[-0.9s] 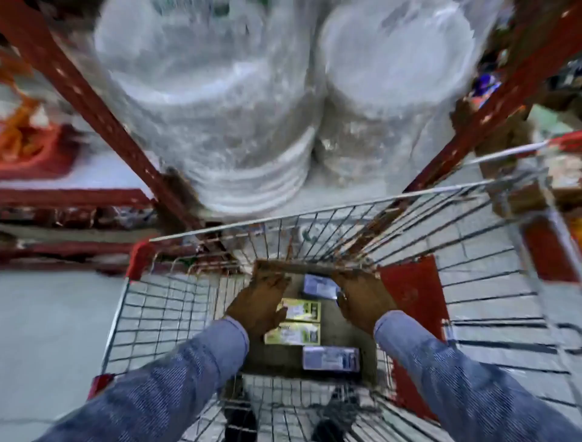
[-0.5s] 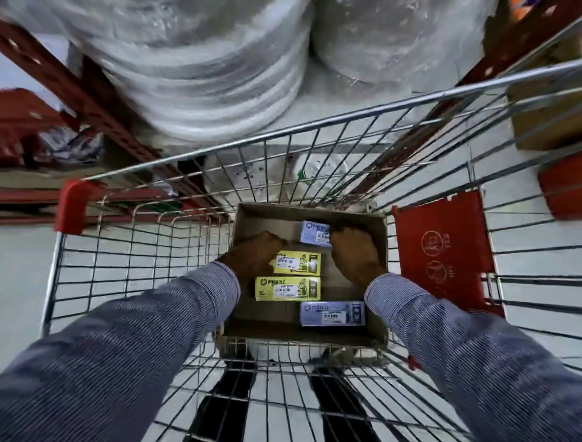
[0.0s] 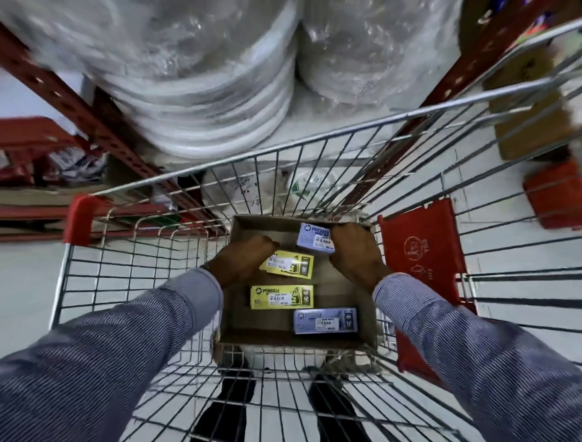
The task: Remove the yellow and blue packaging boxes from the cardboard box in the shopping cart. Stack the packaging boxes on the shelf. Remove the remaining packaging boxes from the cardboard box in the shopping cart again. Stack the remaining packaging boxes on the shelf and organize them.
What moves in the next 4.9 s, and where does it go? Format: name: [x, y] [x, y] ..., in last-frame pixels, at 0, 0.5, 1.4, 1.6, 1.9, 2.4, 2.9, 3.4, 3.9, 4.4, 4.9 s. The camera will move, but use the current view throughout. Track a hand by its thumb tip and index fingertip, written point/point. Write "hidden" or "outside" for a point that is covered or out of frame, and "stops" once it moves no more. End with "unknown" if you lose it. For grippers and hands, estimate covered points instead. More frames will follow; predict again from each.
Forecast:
yellow packaging box: [286, 264] outside hidden hidden hidden hidden hidden hidden hidden hidden hidden
yellow packaging box: [282, 297] [282, 297] [282, 297] [282, 297] [282, 297] [282, 297] [282, 297] [282, 297] [290, 296] [279, 257] hidden
blue packaging box: [326, 321] [326, 321] [326, 321] [326, 321] [326, 321] [326, 321] [326, 321] [326, 321] [316, 319] [320, 286] hidden
left hand: [271, 274]/[281, 249] outside unknown

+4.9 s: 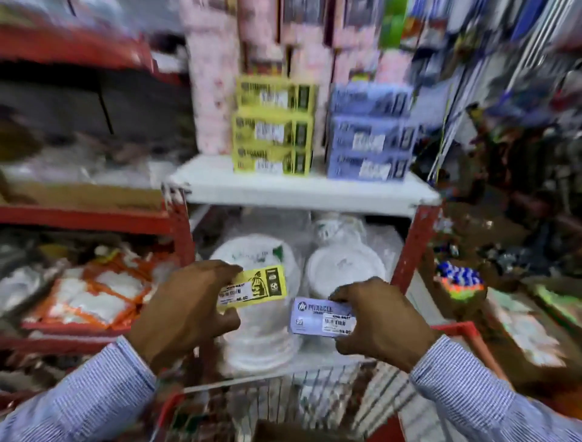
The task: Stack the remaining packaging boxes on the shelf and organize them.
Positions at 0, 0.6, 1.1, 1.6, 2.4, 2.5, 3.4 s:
yellow packaging box: [250, 287] [262, 80] [276, 91] stops
blue packaging box: [327, 318] [376, 97] [375, 105] [386, 102] stops
left hand: [232, 323]/[237, 277] [248, 122]/[255, 79] [268, 111]/[277, 87] [264, 110]/[280, 73] [263, 120]/[267, 82] [287, 129]/[294, 77] [372, 128]/[368, 91]
right hand: [337, 347]/[335, 313] [378, 128]/[385, 102] [383, 119]/[388, 97] [342, 105]/[355, 60] [301, 135]/[304, 88] [334, 134]/[340, 86] [384, 129]/[408, 85]

